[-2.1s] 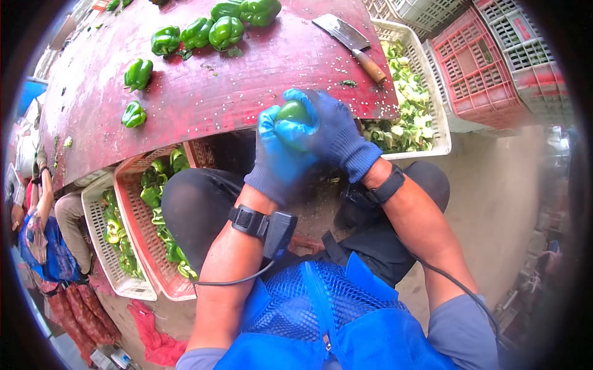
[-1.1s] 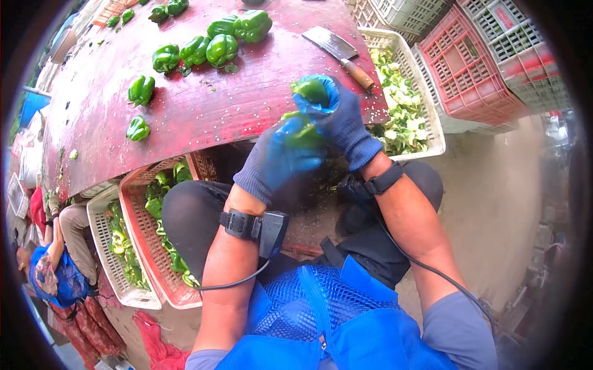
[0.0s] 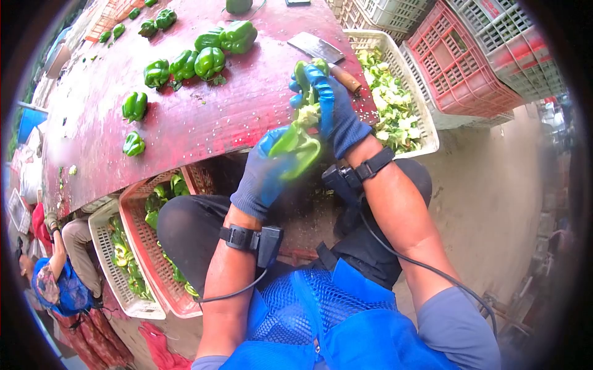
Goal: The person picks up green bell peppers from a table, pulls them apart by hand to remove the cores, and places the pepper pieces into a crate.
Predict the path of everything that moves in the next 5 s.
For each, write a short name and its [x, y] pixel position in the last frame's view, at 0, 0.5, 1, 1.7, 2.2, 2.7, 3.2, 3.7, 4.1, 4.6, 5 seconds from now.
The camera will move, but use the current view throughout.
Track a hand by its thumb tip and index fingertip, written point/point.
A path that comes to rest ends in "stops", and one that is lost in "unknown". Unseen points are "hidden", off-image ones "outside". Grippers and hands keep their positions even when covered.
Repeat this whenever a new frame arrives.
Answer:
green bell pepper: [310, 88] [316, 88] [326, 98] [304, 148] [287, 118] [285, 128] [285, 131] [265, 131] [132, 204] hidden hidden
green bell pepper half: [296, 151] [293, 169] [134, 213] hidden hidden hidden hidden hidden hidden hidden hidden
pale pepper core: [309, 115] [318, 115] [329, 123] [311, 160] [298, 111] [292, 117] [301, 113] [375, 71] hidden hidden hidden
left hand: [293, 155]/[294, 129] [286, 174]/[293, 142] [135, 220]/[121, 205] [286, 132]/[291, 111] [270, 117]/[268, 113] [284, 129]/[284, 118] [278, 129]/[281, 114] [257, 127]/[260, 113] [136, 206]/[134, 199] [137, 192]/[136, 188] [196, 72]/[184, 68]
right hand: [310, 71]/[298, 73] [319, 67]/[303, 67] [326, 77]/[311, 75] [298, 158]/[285, 125] [297, 129]/[312, 105] [292, 129]/[302, 109] [299, 115]/[299, 115] [369, 75]/[380, 62] [387, 85]/[400, 75] [332, 84]/[342, 75] [308, 96]/[317, 81]

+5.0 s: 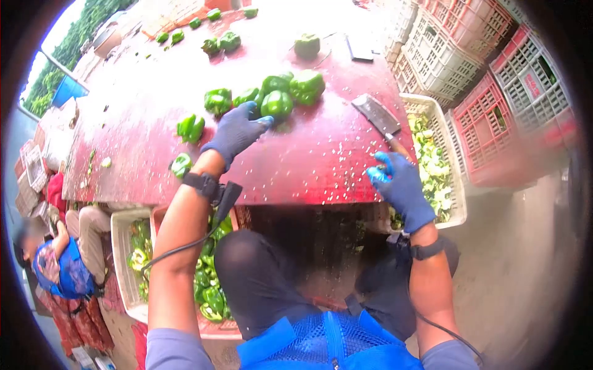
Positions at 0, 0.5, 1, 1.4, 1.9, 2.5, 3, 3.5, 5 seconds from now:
green bell pepper: [276, 105] [287, 113] [318, 181] [328, 191] [327, 200] [330, 197] [326, 185] [336, 160] [336, 160]
green bell pepper: [191, 128] [191, 128] [191, 128] [191, 128] [191, 128] [191, 128] [191, 128] [191, 128] [275, 97]
green bell pepper: [246, 98] [246, 98] [246, 98] [246, 98] [246, 98] [246, 98] [246, 98] [246, 98] [303, 105]
large green bell pepper: [307, 87] [307, 87] [307, 87] [307, 87] [307, 87] [307, 87] [307, 87] [307, 87] [337, 97]
left hand: [269, 120]/[255, 109] [295, 105]/[275, 102] [321, 177]/[305, 177] [315, 184]/[309, 189] [306, 187]/[324, 202] [307, 185]/[324, 203] [312, 182]/[326, 198] [321, 155]/[324, 156] [283, 91]/[260, 81]
right hand: [371, 171]/[380, 156] [361, 181]/[368, 167] [338, 176]/[345, 164] [325, 182]/[327, 173] [324, 187]/[320, 171] [323, 183]/[325, 169] [335, 174]/[339, 166] [367, 155]/[376, 134] [344, 134]/[360, 120]

